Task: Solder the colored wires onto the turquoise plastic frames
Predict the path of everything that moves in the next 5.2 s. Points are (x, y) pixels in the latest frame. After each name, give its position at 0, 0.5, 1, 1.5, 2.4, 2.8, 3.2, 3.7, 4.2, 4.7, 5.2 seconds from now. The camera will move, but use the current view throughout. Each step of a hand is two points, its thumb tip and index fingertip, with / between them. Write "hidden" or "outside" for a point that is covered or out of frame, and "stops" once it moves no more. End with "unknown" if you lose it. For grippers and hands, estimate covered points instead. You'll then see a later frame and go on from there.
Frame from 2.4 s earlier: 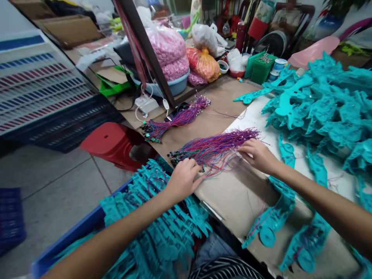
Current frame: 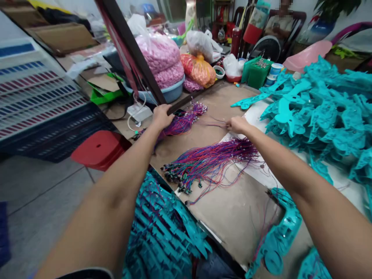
red and blue wire: hidden (222, 179) (242, 176) (236, 203) (222, 207) stops
red and blue wire: hidden hidden hidden hidden hidden hidden hidden hidden (224, 165) (247, 160) (189, 114)
left hand: (174, 115)/(175, 110) (197, 201)/(196, 204) (238, 199)/(231, 202) (221, 230)/(221, 229) (203, 191)/(197, 187) (188, 173)/(189, 168) (205, 180)/(203, 173) (197, 176)/(197, 168) (189, 168)/(195, 162) (217, 172)/(211, 171) (151, 109)/(154, 113)
right hand: (228, 127)/(226, 125) (248, 158)/(244, 158) (245, 168)/(238, 150) (239, 165)/(235, 166) (247, 163)/(241, 163) (254, 172)/(248, 172) (246, 175)/(240, 174) (266, 173)/(258, 171) (262, 172)/(256, 173) (285, 160)/(280, 162) (225, 117)/(222, 121)

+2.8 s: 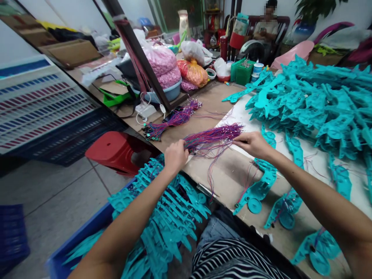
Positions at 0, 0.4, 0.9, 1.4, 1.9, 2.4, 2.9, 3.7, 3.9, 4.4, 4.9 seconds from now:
red and blue wire: hidden hidden hidden (213, 140) (223, 125) (185, 104) (174, 120) hidden hidden hidden hidden
red and blue wire: hidden hidden hidden hidden hidden hidden hidden (206, 169) (209, 167) (215, 155) (221, 114)
left hand: (187, 150)/(187, 147) (201, 155)/(199, 151) (193, 151)/(194, 146) (187, 147)/(192, 144) (204, 133)/(201, 137) (155, 102)/(157, 106) (157, 116)/(156, 111) (195, 178)/(194, 180) (198, 177)/(198, 175) (213, 157)/(209, 159) (218, 115)/(214, 123)
right hand: (233, 139)/(230, 141) (227, 141)/(224, 142) (239, 136)/(236, 138) (239, 139)/(236, 142) (247, 122)/(247, 126) (212, 104)/(211, 108) (196, 126)/(197, 124) (221, 171)/(219, 172) (224, 169)/(224, 171) (223, 148)/(223, 146) (227, 120)/(233, 129)

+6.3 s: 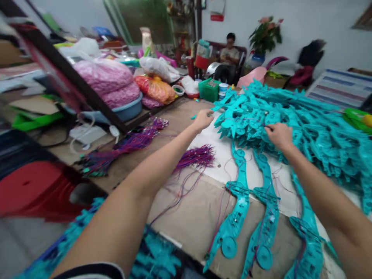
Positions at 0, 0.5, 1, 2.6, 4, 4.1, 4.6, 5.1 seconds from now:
red and blue wire: (177, 201) (177, 201) (177, 201) (177, 201) (174, 172) (185, 169) (200, 124) (203, 125)
red and blue wire: hidden (176, 190) (173, 187) (251, 112) hidden hidden hidden hidden
left hand: (215, 117)/(218, 114) (160, 215)/(160, 207) (154, 197)/(150, 185) (222, 102)/(222, 104) (141, 188)/(136, 192) (160, 172)/(156, 177) (181, 129)/(176, 132) (183, 122)/(180, 127)
right hand: (267, 128)/(267, 128) (229, 162)/(226, 161) (185, 182)/(189, 184) (283, 126)/(279, 126) (204, 163)/(205, 170) (205, 160)/(210, 168) (216, 142)/(216, 154) (214, 136)/(215, 145)

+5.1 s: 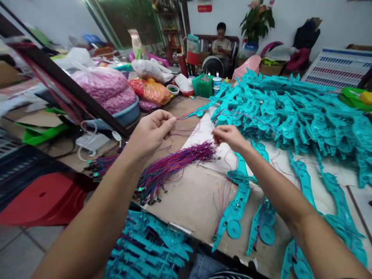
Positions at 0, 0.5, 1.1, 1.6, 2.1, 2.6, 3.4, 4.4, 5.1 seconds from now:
red and blue wire: (195, 116) (194, 128) (231, 106) (247, 106) (228, 118) (228, 118) hidden hidden hidden
red and blue wire: hidden hidden hidden hidden hidden hidden (170, 181) (169, 184) (153, 155)
left hand: (176, 116)/(173, 120) (178, 122)/(174, 126) (194, 101)/(192, 105) (222, 99)/(225, 99) (168, 142)/(168, 143) (150, 188)/(150, 190) (170, 203)/(173, 200) (144, 195)/(150, 189) (115, 175)/(131, 160)
right hand: (209, 127)/(211, 136) (202, 129)/(208, 136) (269, 112)/(268, 116) (271, 115)/(269, 115) (257, 123)/(257, 123) (201, 156)/(197, 148) (171, 164)/(170, 162) (186, 178)/(186, 178) (180, 157)/(173, 151)

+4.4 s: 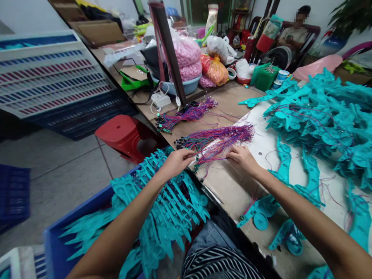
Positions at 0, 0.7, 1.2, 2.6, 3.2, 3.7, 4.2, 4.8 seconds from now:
red and blue wire: (212, 158) (210, 128) (234, 117) (235, 128) (239, 126) (243, 115) (352, 210) outside
left hand: (194, 157)/(196, 155) (190, 132)/(199, 124) (217, 116)/(220, 119) (218, 129)/(218, 133) (226, 135)/(226, 140) (223, 126)/(222, 131) (269, 175)/(262, 179) outside
right hand: (226, 159)/(224, 159) (226, 139)/(221, 131) (248, 118)/(247, 125) (259, 134)/(251, 131) (249, 116)/(249, 124) (261, 107)/(260, 112) outside outside

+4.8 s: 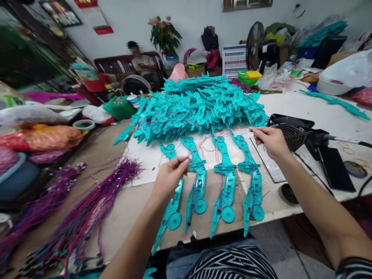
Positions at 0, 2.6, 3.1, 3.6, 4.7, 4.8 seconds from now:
white-handled soldering iron: (337, 139) hidden hidden hidden (206, 224) (207, 224)
left hand: (193, 159)/(191, 165) (156, 203)/(154, 207) (153, 205)/(151, 206) (153, 203)/(157, 201) (166, 202)/(167, 206) (166, 203)/(167, 206)

